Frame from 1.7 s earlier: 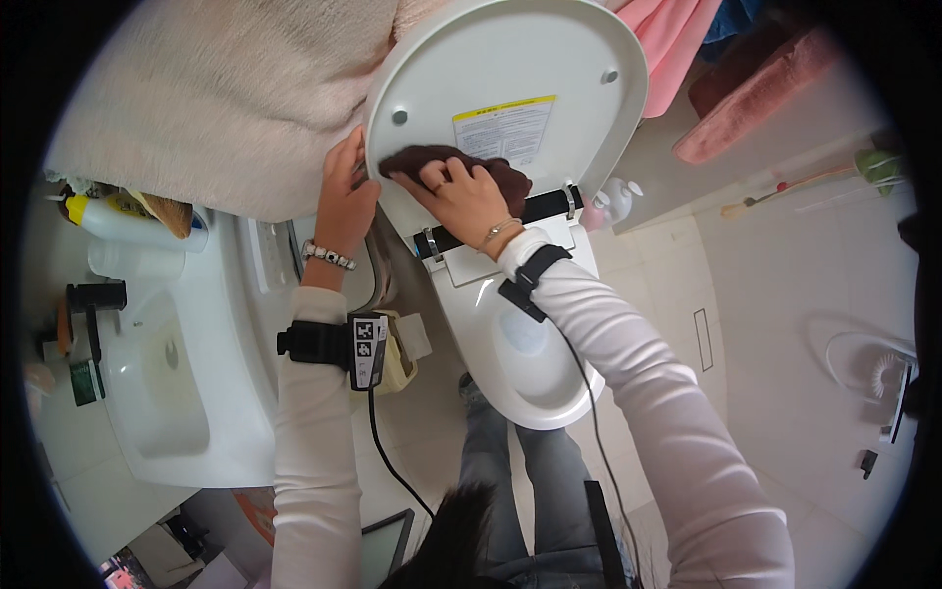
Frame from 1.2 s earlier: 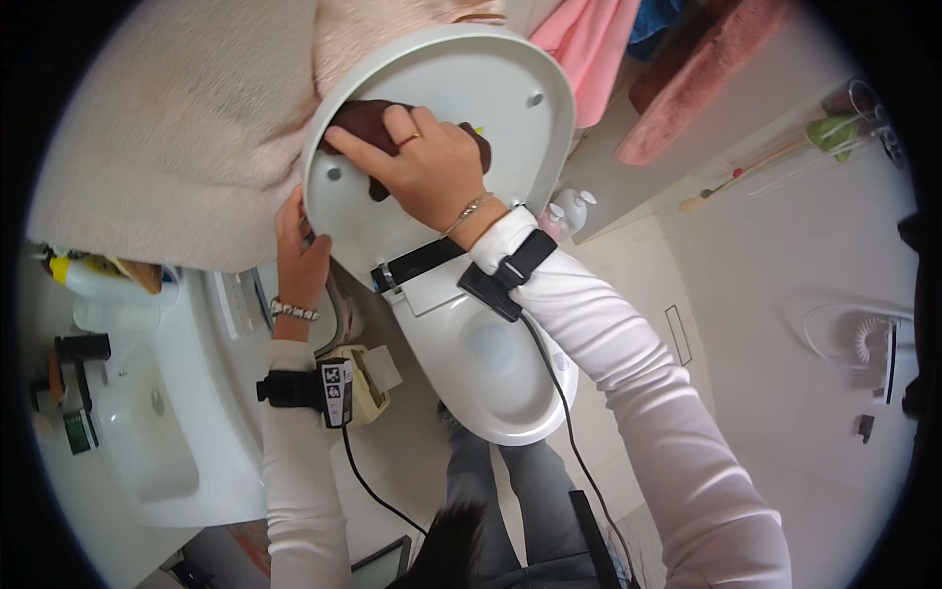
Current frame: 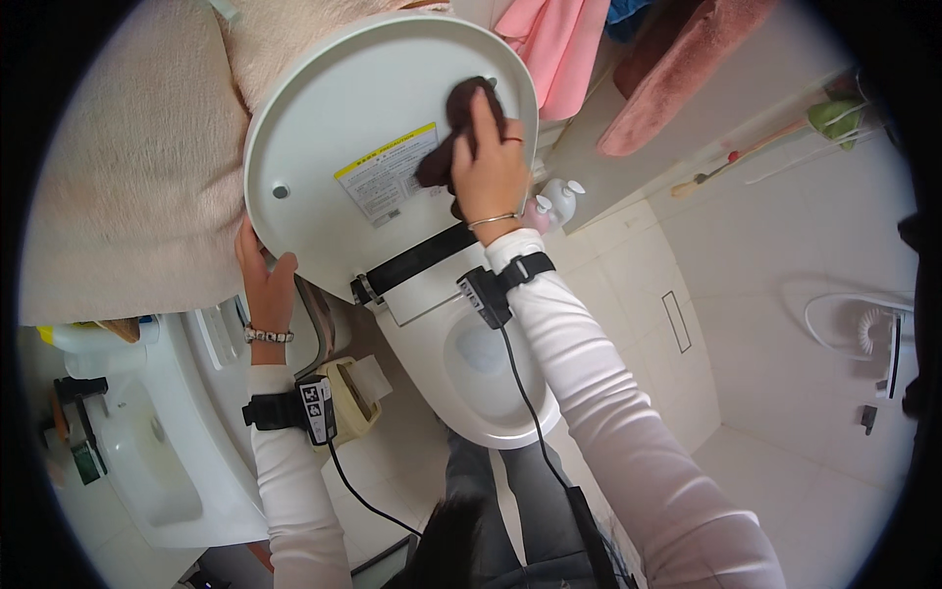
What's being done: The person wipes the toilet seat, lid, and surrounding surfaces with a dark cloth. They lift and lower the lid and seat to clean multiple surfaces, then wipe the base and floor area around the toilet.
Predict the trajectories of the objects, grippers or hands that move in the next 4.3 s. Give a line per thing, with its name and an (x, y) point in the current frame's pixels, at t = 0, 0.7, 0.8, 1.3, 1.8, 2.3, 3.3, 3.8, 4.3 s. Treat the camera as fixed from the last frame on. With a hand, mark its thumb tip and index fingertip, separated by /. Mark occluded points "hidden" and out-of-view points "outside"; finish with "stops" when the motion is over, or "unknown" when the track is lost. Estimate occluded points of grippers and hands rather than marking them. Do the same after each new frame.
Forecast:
dark brown cloth: (462, 133) (490, 113) (503, 133) (463, 227) (501, 139) (478, 225) (392, 267) (466, 242) (361, 331)
white toilet lid: (390, 150) (392, 156) (395, 158) (393, 158) (390, 167) (387, 174) (381, 187) hidden hidden
left hand: (285, 258)/(255, 208) (298, 264)/(263, 226) (298, 267)/(264, 230) (298, 271)/(262, 235) (301, 278)/(265, 245) (302, 266)/(267, 238) (227, 257)/(245, 207) unknown
right hand: (464, 142)/(474, 96) (502, 134)/(482, 83) (510, 135)/(506, 88) (480, 198)/(492, 173) (511, 146)/(514, 96) (494, 203)/(520, 186) (380, 286)/(353, 284) (452, 254)/(432, 246) (355, 292)/(357, 279)

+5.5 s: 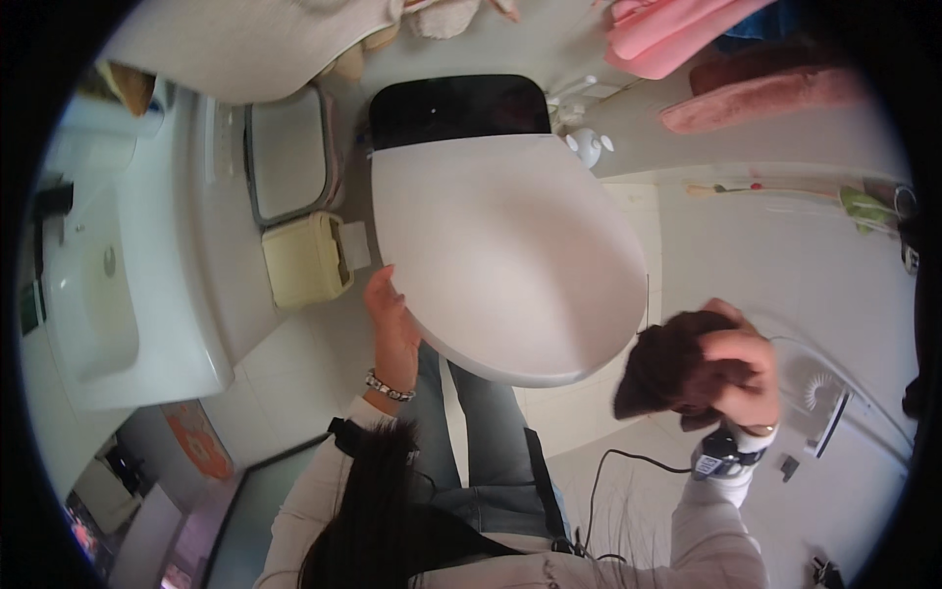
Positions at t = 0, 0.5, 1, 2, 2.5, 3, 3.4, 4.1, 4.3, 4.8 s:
dark brown cloth: (671, 368) (488, 296) (406, 223) (420, 231) (536, 188) (515, 291) (566, 178) (467, 375) (465, 341) (556, 172)
white toilet lid: (508, 258) (499, 252) (501, 249) (489, 250) (473, 246) (470, 234) (471, 233) (479, 235) (481, 232) (495, 245)
left hand: (393, 291)/(399, 268) (411, 328)/(445, 322) (413, 332)/(452, 325) (407, 322)/(436, 321) (409, 312)/(431, 314) (406, 307)/(424, 314) (410, 304)/(422, 313) (413, 301)/(430, 308) (402, 287)/(423, 290) (420, 279)/(438, 276)
right hand: (702, 389)/(692, 351) (509, 347)/(479, 318) (411, 251)/(410, 244) (444, 252)/(420, 250) (529, 220)/(518, 200) (533, 306)/(515, 300) (559, 175)/(569, 157) (486, 352)/(465, 355) (469, 337)/(472, 320) (549, 171)/(558, 144)

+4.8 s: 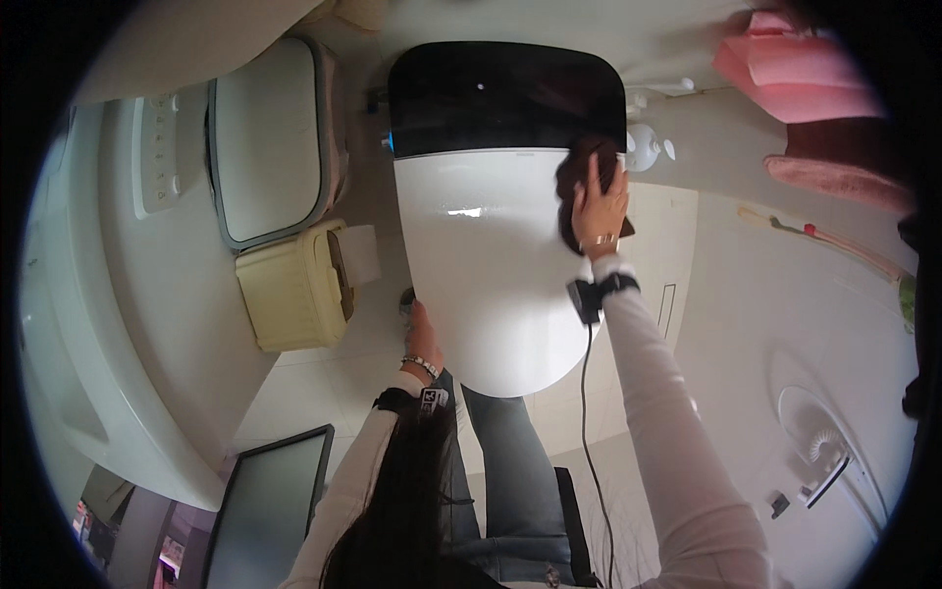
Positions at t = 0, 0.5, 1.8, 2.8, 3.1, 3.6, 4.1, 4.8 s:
dark brown cloth: (586, 188) (448, 107) (426, 147) (619, 123) (614, 214) (423, 235) (569, 344) (596, 316)
left hand: (414, 301)/(436, 295) (413, 306)/(429, 301) (417, 305)/(427, 300) (408, 307)/(424, 303) (412, 302)/(427, 295) (394, 332)/(397, 330) (420, 339)/(432, 341) (459, 357)/(455, 363)
right hand: (577, 186)/(592, 156) (415, 134)/(413, 95) (423, 183)/(397, 162) (614, 113)/(630, 95) (611, 201)/(633, 190) (402, 264)/(389, 247) (569, 364)/(561, 367) (602, 298)/(589, 297)

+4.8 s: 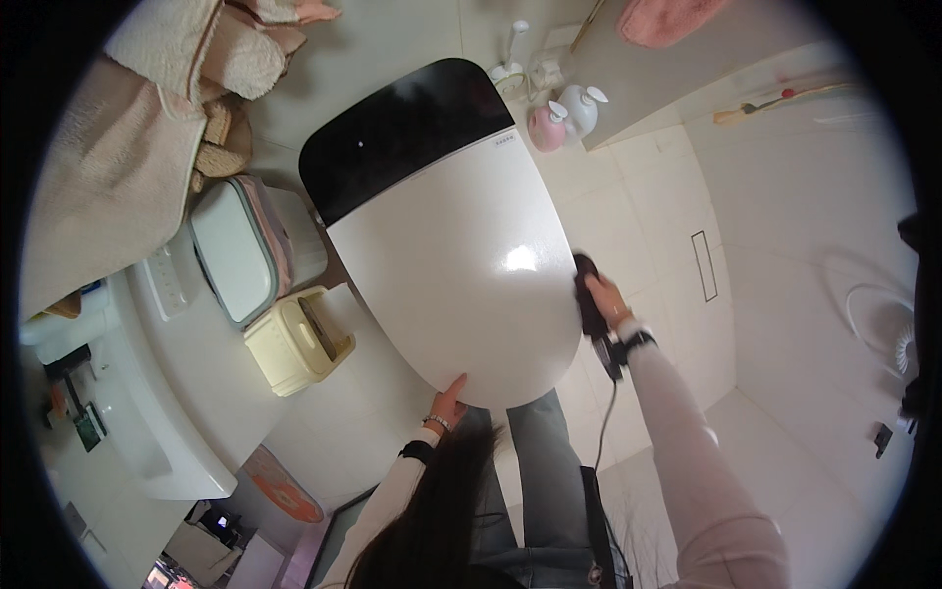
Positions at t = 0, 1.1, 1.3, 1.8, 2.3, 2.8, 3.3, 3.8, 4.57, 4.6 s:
dark brown cloth: (589, 294) (632, 414) (692, 365) (509, 79) (373, 107) (441, 71) (357, 116) (348, 122) (487, 9) (482, 10)
white toilet lid: (464, 272) (466, 304) (472, 299) (489, 292) (510, 295) stops
left hand: (462, 373)/(466, 381) (357, 422)/(389, 424) (415, 433)/(432, 432) (471, 421)/(476, 413) (488, 426)/(491, 416) (485, 424)/(487, 412) (483, 424)/(487, 416) (485, 426)/(490, 420) (480, 422)/(486, 417) (479, 420)/(485, 416)
right hand: (585, 274)/(577, 278) (653, 394)/(632, 389) (725, 332)/(691, 327) (510, 27)/(488, 42) (379, 63)/(357, 81) (432, 36)/(429, 33) (362, 72)/(343, 89) (351, 77)/(329, 96) outside outside

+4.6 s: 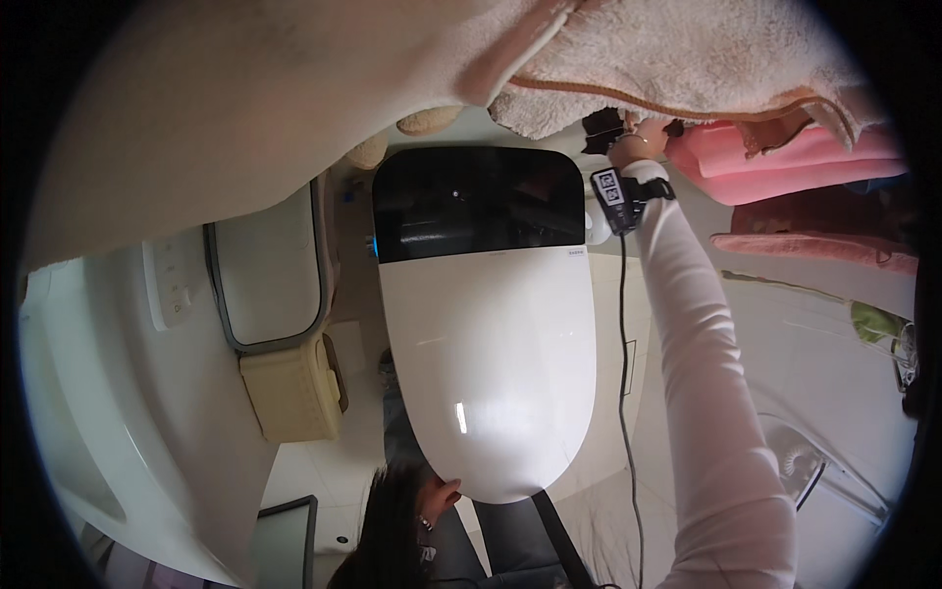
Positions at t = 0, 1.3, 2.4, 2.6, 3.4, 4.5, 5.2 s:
dark brown cloth: (608, 130) (641, 353) (585, 473) (580, 486) (480, 520) (409, 409) (384, 360)
white toilet lid: (492, 368) (475, 360) (576, 190) (539, 187) (574, 276) stops
left hand: (457, 478)/(455, 473) (437, 482)/(440, 473) (281, 84)/(310, 165) (339, 91)/(345, 105) (348, 531)/(357, 529) outside (365, 508)/(375, 497)
right hand: (662, 113)/(638, 110) (634, 340)/(640, 340) (589, 468)/(585, 457) (583, 482)/(582, 469) (493, 536)/(480, 519) (416, 429)/(406, 417) (380, 375)/(375, 350)

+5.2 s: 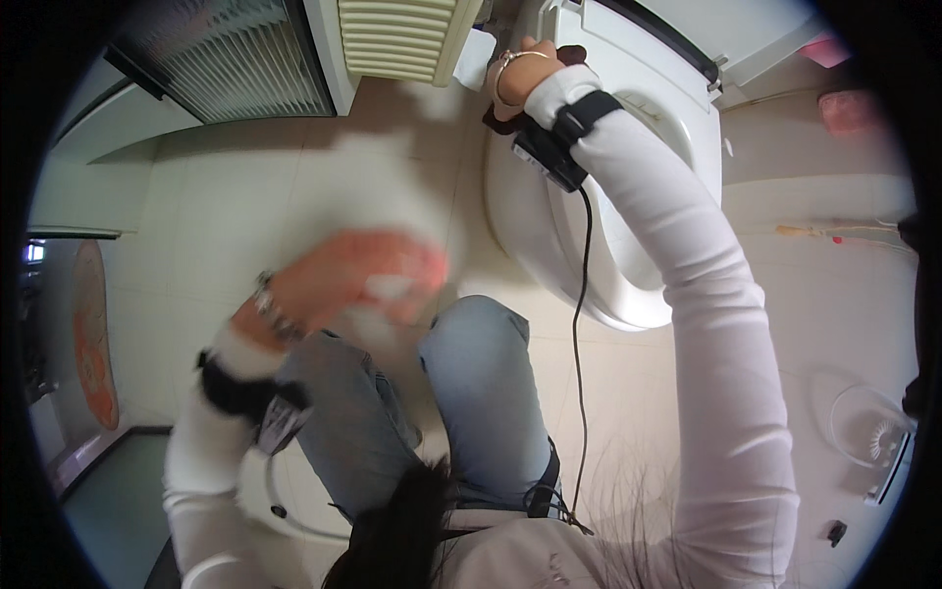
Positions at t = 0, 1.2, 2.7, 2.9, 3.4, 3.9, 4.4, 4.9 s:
dark brown cloth: (523, 85) (535, 245) (530, 195) (536, 226) (538, 168) (538, 194) (521, 181) (528, 198)
left hand: (394, 274)/(421, 270) (409, 173)/(420, 168) (387, 178)/(400, 172) (400, 172)/(410, 165) unknown
right hand: (510, 98)/(512, 79) (515, 245)/(513, 221) (513, 191)/(514, 168) (531, 223)/(519, 207) (521, 171)/(526, 153) (525, 206)/(533, 194) (512, 180)/(518, 176) (523, 207)/(530, 199)

